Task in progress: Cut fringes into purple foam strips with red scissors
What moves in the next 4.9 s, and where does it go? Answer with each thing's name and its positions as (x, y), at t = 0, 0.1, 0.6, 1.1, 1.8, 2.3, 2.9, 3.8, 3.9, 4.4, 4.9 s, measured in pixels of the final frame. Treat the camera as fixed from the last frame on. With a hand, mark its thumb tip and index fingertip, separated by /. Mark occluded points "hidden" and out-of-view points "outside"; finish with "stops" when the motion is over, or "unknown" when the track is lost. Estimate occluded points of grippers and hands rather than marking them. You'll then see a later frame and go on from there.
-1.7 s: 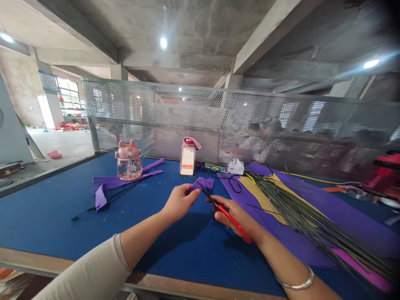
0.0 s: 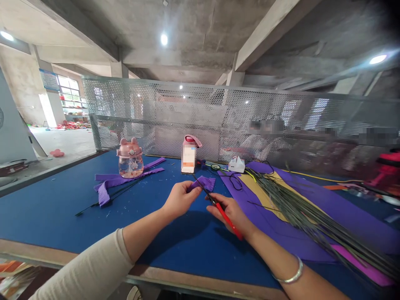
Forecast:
red and yellow handled scissors: (219, 208) (219, 208) (221, 207) (221, 207) (221, 207) (222, 206) (223, 207) (222, 205) (222, 206) (229, 197) (221, 205)
purple foam strip: (204, 182) (204, 183) (203, 179) (204, 182) (204, 182) (206, 181) (206, 181) (206, 180) (207, 180) (209, 173) (206, 180)
left hand: (202, 187)/(197, 196) (202, 187)/(197, 196) (201, 184)/(197, 192) (201, 188)/(198, 196) (201, 186)/(198, 195) (201, 185)/(198, 192) (200, 185)/(199, 191) (201, 185)/(198, 192) (201, 185)/(198, 192) (188, 174)/(191, 185) (201, 184)/(200, 191)
right hand: (206, 208)/(204, 201) (206, 207)/(204, 201) (209, 214)/(205, 197) (214, 213)/(205, 201) (209, 207)/(205, 202) (210, 206)/(207, 201) (218, 216)/(206, 202) (212, 208)/(207, 203) (211, 208)/(207, 203) (219, 197)/(215, 192) (209, 206)/(207, 199)

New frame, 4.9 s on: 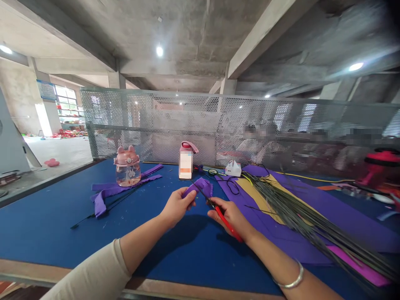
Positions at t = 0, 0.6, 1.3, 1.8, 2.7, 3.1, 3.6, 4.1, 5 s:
right hand: (206, 212)/(205, 205) (205, 221)/(203, 202) (204, 216)/(204, 202) (205, 213)/(205, 201) (204, 222)/(204, 201) (207, 223)/(204, 205) (209, 214)/(204, 208) (206, 214)/(205, 208) (215, 219)/(203, 207)

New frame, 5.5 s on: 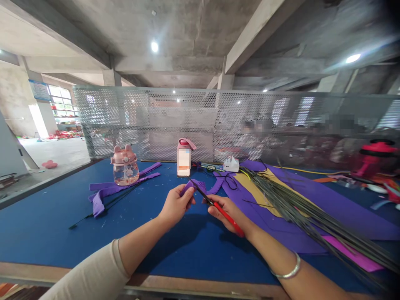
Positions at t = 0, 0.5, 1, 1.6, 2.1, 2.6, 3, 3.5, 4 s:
red and yellow handled scissors: (217, 207) (217, 206) (217, 207) (216, 206) (215, 206) (206, 206) (198, 206) stops
purple foam strip: (201, 187) (201, 184) (201, 186) (202, 187) (202, 187) (207, 192) (206, 194) (203, 189) (204, 188)
left hand: (195, 187)/(193, 196) (194, 187)/(195, 194) (195, 188)/(196, 195) (195, 186)/(194, 195) (193, 183)/(191, 189) (182, 170)/(184, 176) (184, 174)/(185, 183) stops

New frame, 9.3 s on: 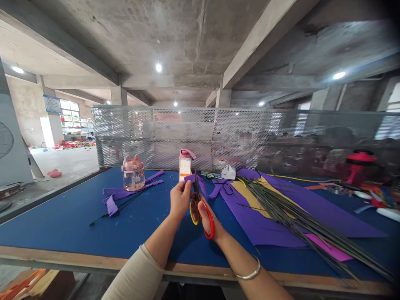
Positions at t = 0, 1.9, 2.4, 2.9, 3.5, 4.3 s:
purple foam strip: (204, 186) (204, 177) (207, 176) (208, 176) (206, 184) (206, 184)

